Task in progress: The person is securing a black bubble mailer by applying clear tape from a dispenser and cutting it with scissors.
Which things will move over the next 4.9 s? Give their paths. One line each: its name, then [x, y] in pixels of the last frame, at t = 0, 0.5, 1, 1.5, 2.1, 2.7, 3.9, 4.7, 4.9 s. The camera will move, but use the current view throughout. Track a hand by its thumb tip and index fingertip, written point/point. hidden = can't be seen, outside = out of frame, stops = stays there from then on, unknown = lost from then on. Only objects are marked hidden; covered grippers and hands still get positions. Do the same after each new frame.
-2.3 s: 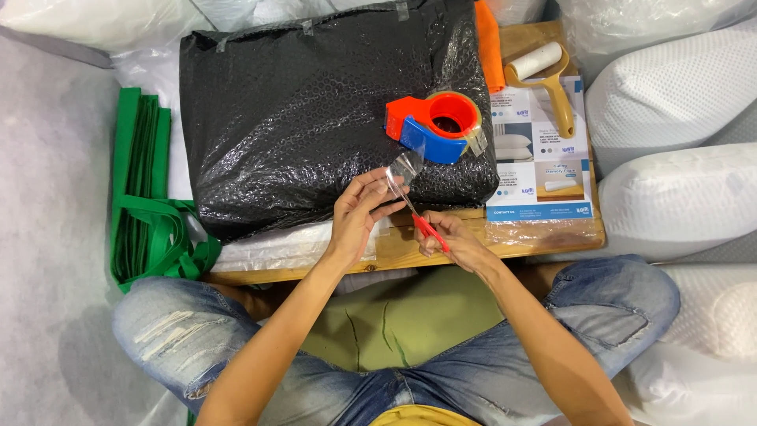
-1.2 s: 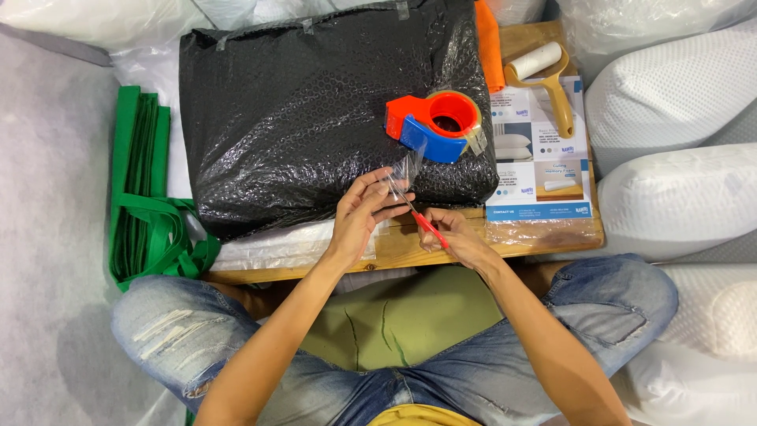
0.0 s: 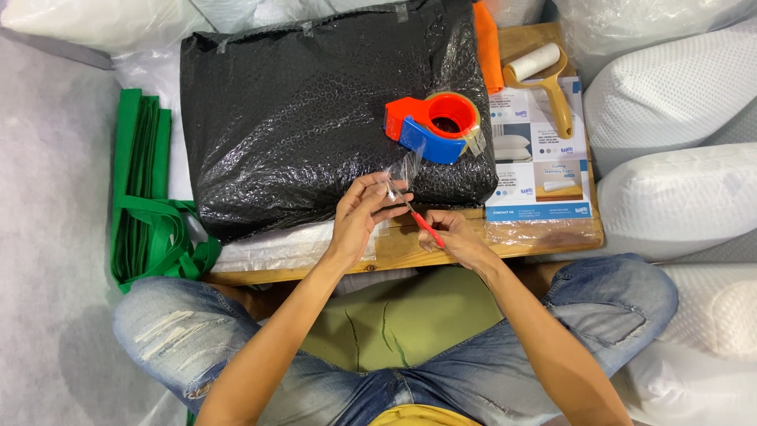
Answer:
left hand: [382, 189]/[390, 175] [383, 189]/[389, 176] [384, 191]/[391, 176] [387, 189]/[390, 171] [388, 190]/[388, 170] [386, 190]/[385, 166] [387, 192]/[378, 172] [384, 189]/[375, 180] [387, 192]/[377, 182]

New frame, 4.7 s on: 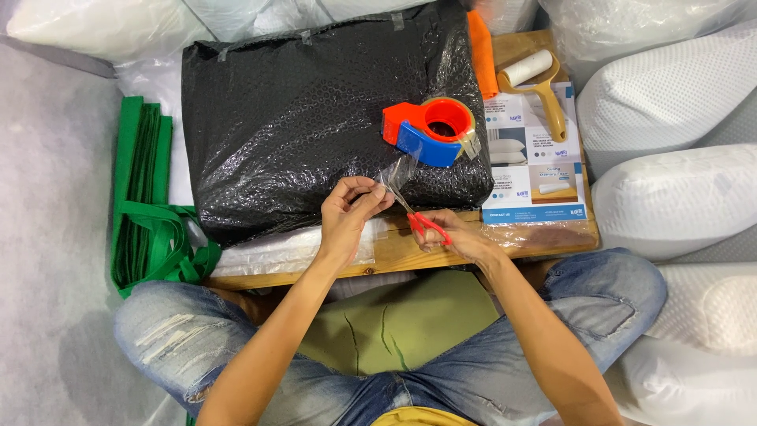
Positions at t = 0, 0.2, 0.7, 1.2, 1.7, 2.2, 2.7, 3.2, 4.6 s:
red-handled scissors: [414, 218] [412, 215] [411, 212] [409, 210] [409, 210] [410, 210] [410, 210] [410, 213] [400, 241]
right hand: [420, 237]/[422, 242] [419, 235]/[419, 242] [415, 230]/[416, 239] [413, 229]/[416, 237] [411, 227]/[416, 233] [407, 226]/[420, 234] [411, 228]/[421, 233] [406, 240]/[418, 233] [410, 253]/[421, 240]

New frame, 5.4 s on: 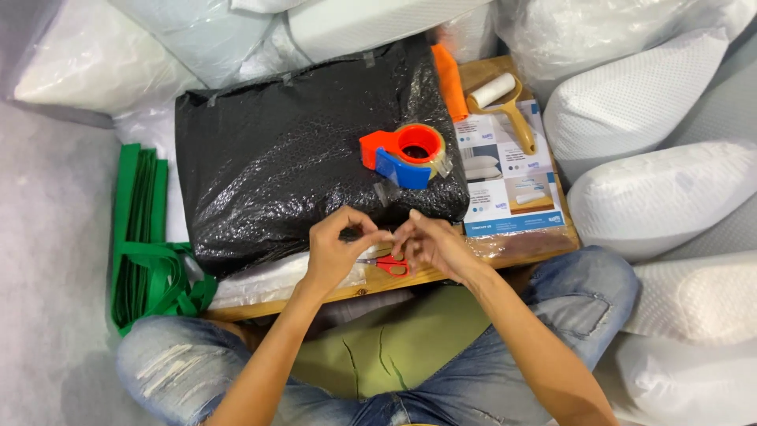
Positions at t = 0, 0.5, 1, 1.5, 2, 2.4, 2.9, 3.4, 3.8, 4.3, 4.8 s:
small cut piece of clear tape: [389, 238] [398, 250] [400, 239] [452, 128] [458, 135] [457, 137] [447, 139] [445, 143] [447, 139] [453, 139] [454, 133]
left hand: [391, 234]/[374, 230] [393, 238]/[378, 233] [385, 232]/[372, 229] [390, 240]/[380, 234] [389, 240]/[384, 235] [387, 238]/[383, 236] [384, 238]/[381, 236] [385, 238]/[381, 236] [385, 239]/[382, 236] [409, 193]/[402, 187] [432, 142]/[430, 136]
right hand: [414, 212]/[396, 239] [405, 242]/[401, 249] [413, 235]/[414, 238] [458, 114]/[463, 130] [460, 124]/[460, 139] [457, 125]/[461, 142] [447, 138]/[463, 149] [444, 144]/[462, 148] [448, 137]/[461, 148] [449, 130]/[456, 138] [452, 121]/[459, 133]

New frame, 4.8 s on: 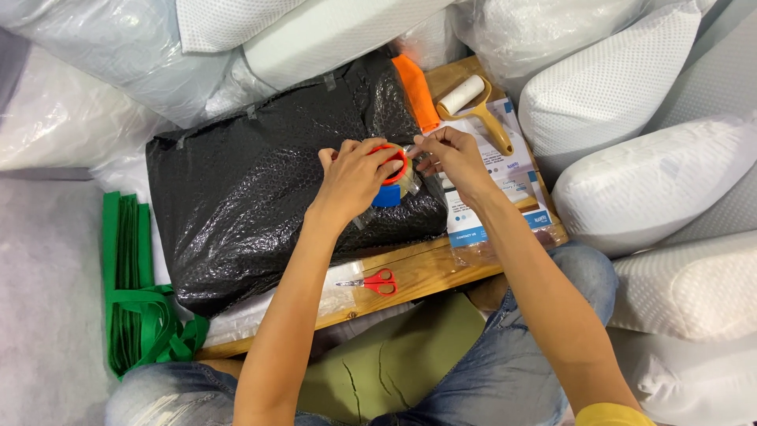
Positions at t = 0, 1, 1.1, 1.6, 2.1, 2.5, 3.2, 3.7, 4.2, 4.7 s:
left hand: [395, 161]/[394, 154] [372, 171]/[398, 159] [373, 172]/[400, 159] [375, 174]/[403, 162] [373, 173]/[401, 156] [371, 176]/[399, 163] [345, 190]/[354, 174] [322, 254]/[332, 245] [316, 257]/[328, 252] [309, 255]/[320, 249]
right hand: [412, 137]/[422, 148] [413, 142]/[423, 152] [413, 144]/[424, 152] [414, 146]/[426, 155] [416, 149]/[428, 156] [415, 154]/[428, 163] [430, 131]/[437, 134] [416, 154]/[423, 166] [415, 153]/[422, 166] [421, 155]/[426, 172]

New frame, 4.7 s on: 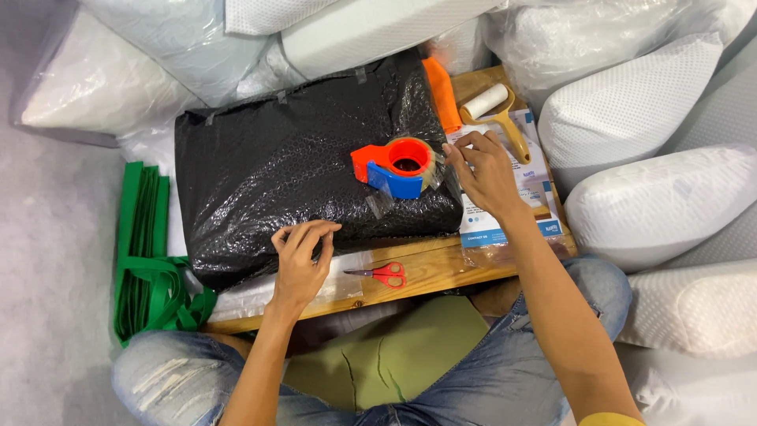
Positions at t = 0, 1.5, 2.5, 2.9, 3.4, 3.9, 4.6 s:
left hand: [328, 234]/[341, 228] [377, 227]/[372, 217] [371, 222]/[364, 211] [356, 220]/[357, 212] [356, 217]/[353, 213] stops
right hand: [447, 147]/[450, 165] [452, 144]/[458, 162] [446, 144]/[454, 161] [444, 144]/[452, 160] [408, 188]/[417, 193] [380, 220]/[373, 210] [384, 284]/[389, 286]

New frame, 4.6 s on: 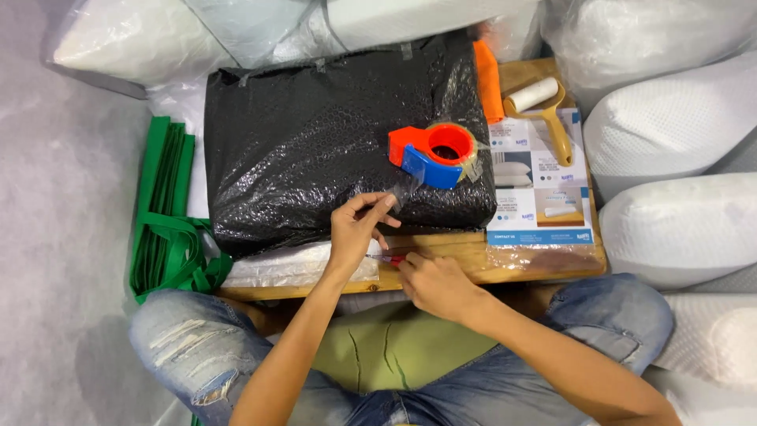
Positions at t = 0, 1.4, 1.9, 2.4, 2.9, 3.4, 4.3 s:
red-handled scissors: [396, 260] [422, 268] [437, 256] [419, 246] [419, 243] [423, 236] [424, 234]
left hand: [391, 200]/[389, 197] [386, 198]/[389, 190] [387, 197]/[390, 176] [393, 196]/[388, 188] [394, 195]/[390, 188] [395, 195]/[389, 187] [396, 193]/[394, 192]
right hand: [404, 276]/[410, 278] [437, 284]/[445, 276] [432, 271]/[439, 271] [414, 263]/[419, 267] [413, 258]/[421, 263] [418, 254]/[426, 256] [420, 253]/[428, 255]

